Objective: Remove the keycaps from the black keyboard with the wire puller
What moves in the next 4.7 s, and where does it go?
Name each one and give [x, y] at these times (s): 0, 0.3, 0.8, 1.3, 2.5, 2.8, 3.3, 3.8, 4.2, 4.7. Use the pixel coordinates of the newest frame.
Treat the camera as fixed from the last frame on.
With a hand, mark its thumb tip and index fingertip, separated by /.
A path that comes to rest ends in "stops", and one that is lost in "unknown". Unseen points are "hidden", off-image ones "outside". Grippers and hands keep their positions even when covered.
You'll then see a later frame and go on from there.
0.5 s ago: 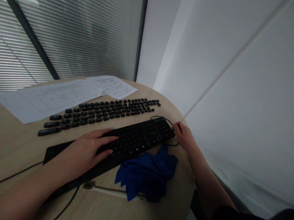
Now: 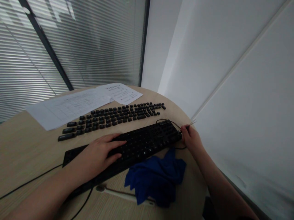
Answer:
wire keycap puller: [187, 126] [190, 126] [195, 126] [148, 140] [137, 143] [135, 148] [133, 147] hidden hidden hidden
long black keycap: [179, 134] [179, 132] [180, 130] [134, 130] [126, 148] [128, 150] [128, 148] [166, 109] [162, 113] [161, 113]
left hand: [120, 152]/[126, 143] [120, 152]/[126, 143] [119, 153]/[126, 143] [125, 145]/[124, 148] [120, 153]/[122, 153] [121, 156]/[124, 154] [121, 156]/[124, 153] [119, 144]/[123, 142] [118, 144]/[123, 144] [119, 144]/[122, 146]

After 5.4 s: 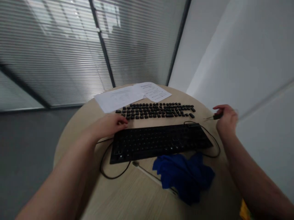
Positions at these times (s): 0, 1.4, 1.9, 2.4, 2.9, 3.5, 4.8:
wire keycap puller: [217, 116] [128, 150] [126, 152] [123, 153] [121, 157] [124, 152] [124, 157]
left hand: [127, 126]/[127, 126] [122, 141]/[123, 139] stops
right hand: [226, 107]/[213, 110] [122, 149]/[124, 156] [119, 155]/[122, 160] [115, 156]/[121, 162] [112, 169]/[117, 169] [115, 159]/[119, 161] [115, 165]/[119, 166]

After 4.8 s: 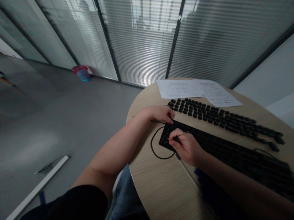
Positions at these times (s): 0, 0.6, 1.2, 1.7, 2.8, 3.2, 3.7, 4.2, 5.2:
wire keycap puller: [176, 138] [177, 139] [192, 127] [195, 119] [192, 119] stops
small black keycap: [164, 143] [165, 142] [174, 129] [180, 114] [165, 108] stops
left hand: [171, 124]/[171, 122] [171, 124]/[171, 122] [174, 119]/[173, 118] [183, 115]/[178, 113] [165, 110]/[164, 108] [164, 110]/[162, 110] [164, 110]/[163, 111] [164, 109]/[162, 111] [166, 106]/[161, 110]
right hand: [168, 140]/[169, 143] [168, 141]/[169, 143] [188, 124]/[187, 129] [188, 118]/[188, 119] [186, 117]/[185, 119] stops

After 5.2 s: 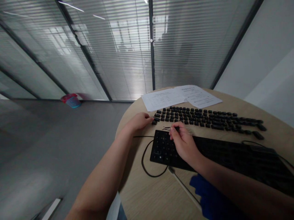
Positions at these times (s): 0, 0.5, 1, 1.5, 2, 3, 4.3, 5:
wire keycap puller: [176, 129] [174, 143] [169, 145] [167, 150] [167, 154] [177, 137] [183, 132] [184, 133]
small black keycap: hidden [161, 159] [161, 159] [161, 159] [162, 155] [164, 148] [156, 115] [163, 123]
left hand: [154, 119]/[150, 124] [162, 137]/[155, 136] [161, 142]/[155, 138] [160, 142]/[155, 137] [160, 143]/[155, 138] [162, 140]/[156, 138] [156, 119]/[158, 115] [161, 125]/[166, 123]
right hand: [170, 128]/[169, 131] [169, 137]/[171, 145] [160, 148]/[165, 153] [158, 156]/[163, 158] [155, 161]/[163, 162] [171, 136]/[173, 141] [179, 129]/[177, 133] [178, 131]/[177, 136]

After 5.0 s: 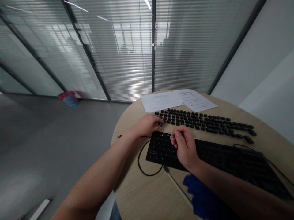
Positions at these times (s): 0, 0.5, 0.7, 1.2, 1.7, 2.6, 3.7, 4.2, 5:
wire keycap puller: [179, 134] [193, 129] [197, 129] [199, 126] [201, 125] [200, 123] [200, 123] [179, 142] [174, 153]
left hand: [158, 126]/[164, 124] [159, 128]/[164, 126] [158, 129]/[162, 128] [159, 128]/[163, 126] [160, 129]/[162, 127] [158, 127]/[161, 125] [156, 124]/[158, 124] [168, 131]/[168, 132] [174, 137]/[175, 137]
right hand: [174, 132]/[173, 137] [189, 125]/[186, 130] [193, 124]/[190, 129] [195, 121]/[192, 127] [196, 120]/[192, 126] [195, 119]/[191, 124] [194, 118]/[192, 124] [172, 140]/[173, 145] [166, 157]/[169, 160]

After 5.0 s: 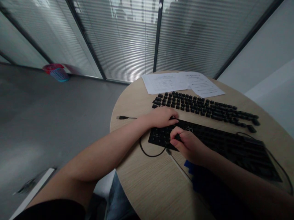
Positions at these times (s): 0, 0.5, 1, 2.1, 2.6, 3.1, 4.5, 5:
wire keycap puller: [178, 137] [176, 140] [179, 140] [194, 128] [194, 128] [195, 129] [196, 126] [196, 126]
small black keycap: hidden hidden [170, 146] [175, 126] [173, 126] [173, 125] [163, 100] [166, 107]
left hand: [176, 121]/[177, 122] [176, 121]/[176, 121] [176, 121]/[176, 121] [174, 126]/[179, 126] [171, 129]/[173, 128] [172, 127]/[173, 127] [163, 104]/[165, 99] [164, 109]/[166, 108]
right hand: [169, 140]/[173, 143] [166, 144]/[170, 146] [170, 142]/[172, 145] [191, 123]/[187, 127] [190, 126]/[182, 131] [192, 127]/[183, 131] [191, 123]/[187, 128] [189, 124]/[185, 129]

